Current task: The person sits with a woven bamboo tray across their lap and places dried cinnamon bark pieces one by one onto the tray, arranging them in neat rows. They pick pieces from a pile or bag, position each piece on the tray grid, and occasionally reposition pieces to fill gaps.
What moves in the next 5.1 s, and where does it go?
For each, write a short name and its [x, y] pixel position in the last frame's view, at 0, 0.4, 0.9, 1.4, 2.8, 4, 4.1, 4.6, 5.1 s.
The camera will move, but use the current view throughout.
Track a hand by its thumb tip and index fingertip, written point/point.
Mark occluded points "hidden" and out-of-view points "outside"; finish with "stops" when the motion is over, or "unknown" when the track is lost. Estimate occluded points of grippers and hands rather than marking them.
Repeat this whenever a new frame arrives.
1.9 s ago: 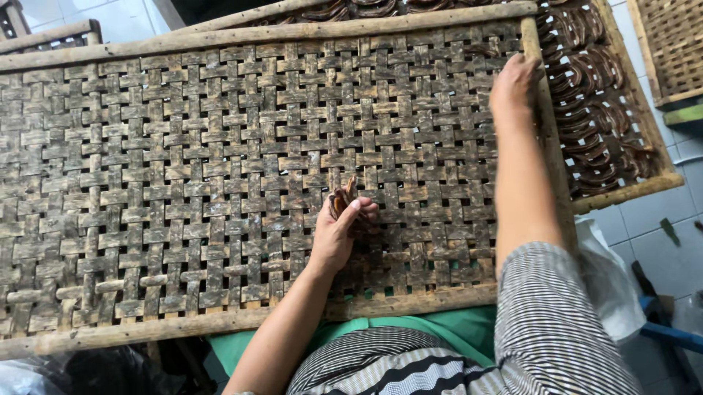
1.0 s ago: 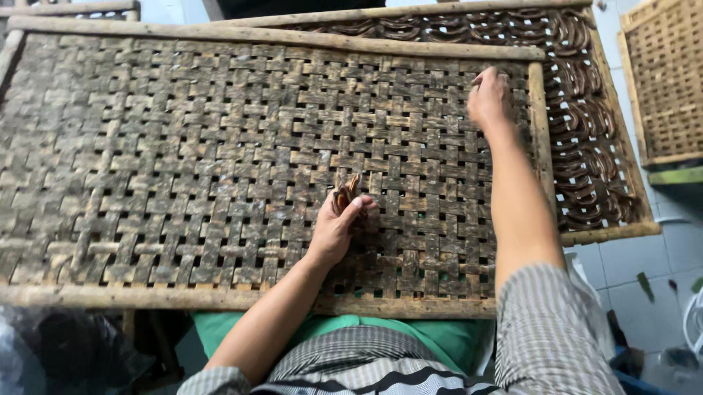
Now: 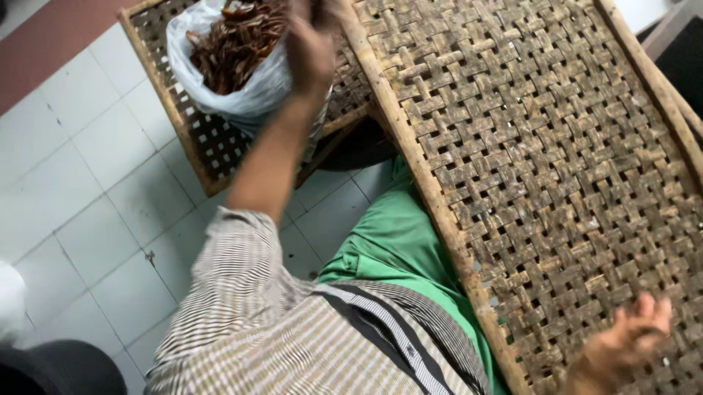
empty woven bamboo tray: [538, 176] [538, 176] [548, 183] [573, 222] [562, 244] outside outside outside outside
left hand: [336, 14]/[323, 0] [290, 25]/outside [373, 54]/[373, 61] unknown
right hand: [650, 327]/[654, 308] outside outside outside outside outside outside outside outside

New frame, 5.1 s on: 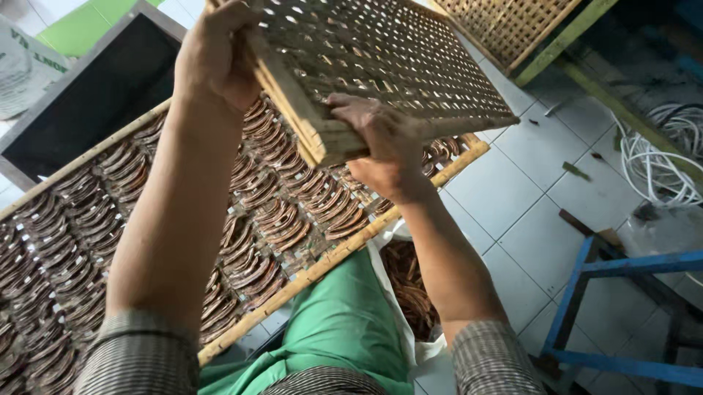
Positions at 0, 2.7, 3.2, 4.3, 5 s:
empty woven bamboo tray: [368, 71] [455, 80] stops
bamboo tray with rows of dried brown pieces: [214, 225] [199, 229] [196, 236] [203, 246] [223, 277]
left hand: [230, 2]/outside [15, 393]/outside outside outside outside
right hand: [327, 130]/[341, 115] [445, 156]/[472, 144] [373, 199]/[383, 202] [389, 214]/[382, 215] [321, 265]/[314, 268]

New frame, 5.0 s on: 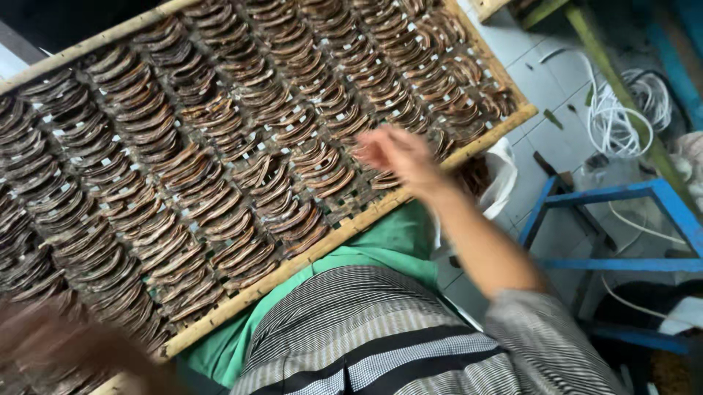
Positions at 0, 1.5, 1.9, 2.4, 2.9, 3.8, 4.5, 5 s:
handful of dried brown pieces: hidden hidden hidden hidden hidden [136, 169] [175, 156] [120, 198]
left hand: [144, 335]/[83, 312] [113, 284]/[98, 273] [203, 214]/[202, 205] [253, 169]/[252, 161] [189, 202]/[191, 178] [147, 169]/[144, 163] [177, 169]/[171, 154] [142, 193]/[126, 192]
right hand: [377, 135]/[362, 143] [500, 36]/[499, 23] [270, 160]/[261, 155] [266, 132]/[263, 129] [263, 167]/[250, 168] [208, 138]/[197, 129] [226, 150]/[213, 145] [193, 174]/[171, 174]

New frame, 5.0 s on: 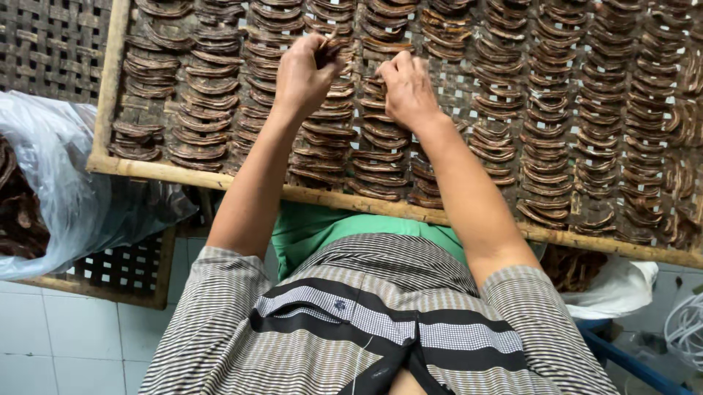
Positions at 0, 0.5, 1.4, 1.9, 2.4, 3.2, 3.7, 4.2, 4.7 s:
handful of dried brown pieces: [330, 48] [397, 46] [399, 103] [402, 100] [396, 84] [356, 60] [327, 72] [347, 65] [370, 54]
small bunch of dried brown pieces: hidden hidden hidden hidden hidden [539, 132] [385, 105] [376, 103] [419, 88]
left hand: [348, 58]/[336, 47] [396, 34]/[397, 27] [381, 98]/[385, 93] [390, 107]/[390, 88] [395, 91]/[392, 78] [370, 62]/[368, 57] [341, 92]/[337, 81] [335, 65]/[336, 50] [364, 70]/[364, 40]
right hand: [389, 76]/[375, 62] [391, 99]/[390, 71] [501, 143]/[492, 131] [694, 142]/outside [659, 153]/[669, 147] [533, 130]/[547, 120] [396, 110]/[385, 95] [379, 113]/[371, 90] [405, 74]/[415, 62]

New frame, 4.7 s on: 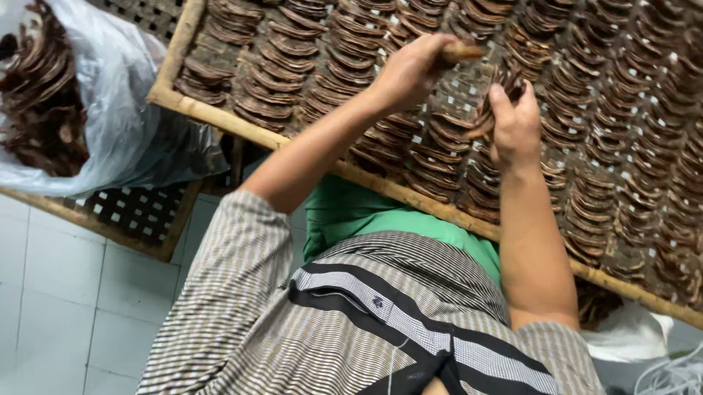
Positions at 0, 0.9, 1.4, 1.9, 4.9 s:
handful of dried brown pieces: [459, 52] [179, 61] hidden hidden hidden
left hand: [448, 67]/[458, 37] [171, 19]/outside outside [276, 38]/[266, 29] unknown
right hand: [494, 79]/[499, 71] [524, 111]/[500, 108] [510, 130]/[516, 119] [457, 124]/[459, 119] [490, 119]/[492, 112]

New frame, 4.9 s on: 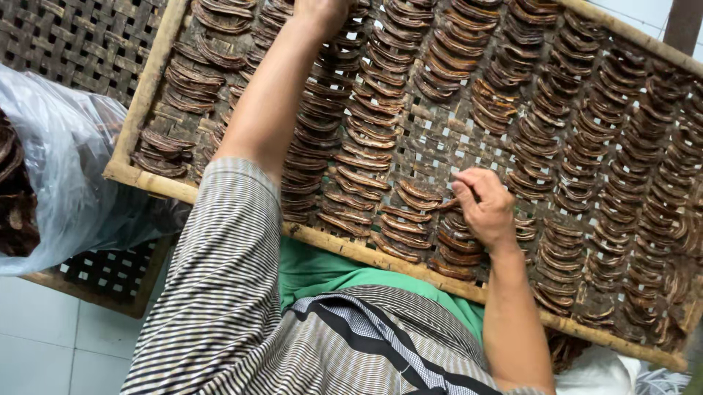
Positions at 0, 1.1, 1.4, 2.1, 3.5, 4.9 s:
right hand: [456, 184]/[458, 175] [463, 191]/[462, 183] [468, 184]/[445, 169] unknown

